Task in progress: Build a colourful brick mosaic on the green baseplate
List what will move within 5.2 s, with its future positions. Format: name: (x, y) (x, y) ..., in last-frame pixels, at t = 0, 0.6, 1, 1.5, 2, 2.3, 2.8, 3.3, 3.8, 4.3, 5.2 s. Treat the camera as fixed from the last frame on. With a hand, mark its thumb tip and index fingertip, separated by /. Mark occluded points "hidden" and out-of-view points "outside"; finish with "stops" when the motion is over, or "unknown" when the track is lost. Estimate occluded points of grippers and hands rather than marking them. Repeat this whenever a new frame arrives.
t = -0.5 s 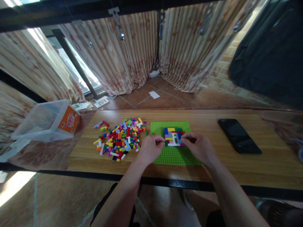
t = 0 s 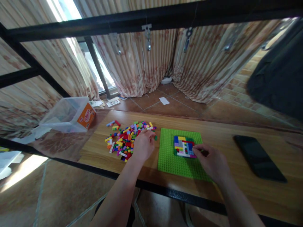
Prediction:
small dark green brick: (156, 137) (162, 138) (180, 146) (181, 145) hidden hidden hidden hidden hidden hidden hidden
small yellow-orange brick: hidden hidden hidden hidden hidden (177, 148) (177, 148) (178, 149) (178, 148) (178, 148) (182, 144)
left hand: (151, 138)/(156, 136) (162, 141)/(165, 138) (179, 150)/(183, 143) (179, 151)/(181, 144) (169, 148)/(174, 147) (171, 149)/(177, 151) (172, 151)/(178, 151) (172, 151)/(178, 152) (172, 151)/(178, 152) (173, 152)/(178, 153) (153, 143)/(157, 141)
right hand: (194, 149)/(192, 150) (196, 147)/(195, 148) (184, 148)/(179, 145) (184, 148)/(178, 148) (188, 147)/(184, 146) (182, 150)/(178, 150) (181, 151)/(178, 152) (181, 151)/(178, 152) (181, 149)/(181, 151) (181, 150)/(180, 152) (183, 147)/(183, 149)

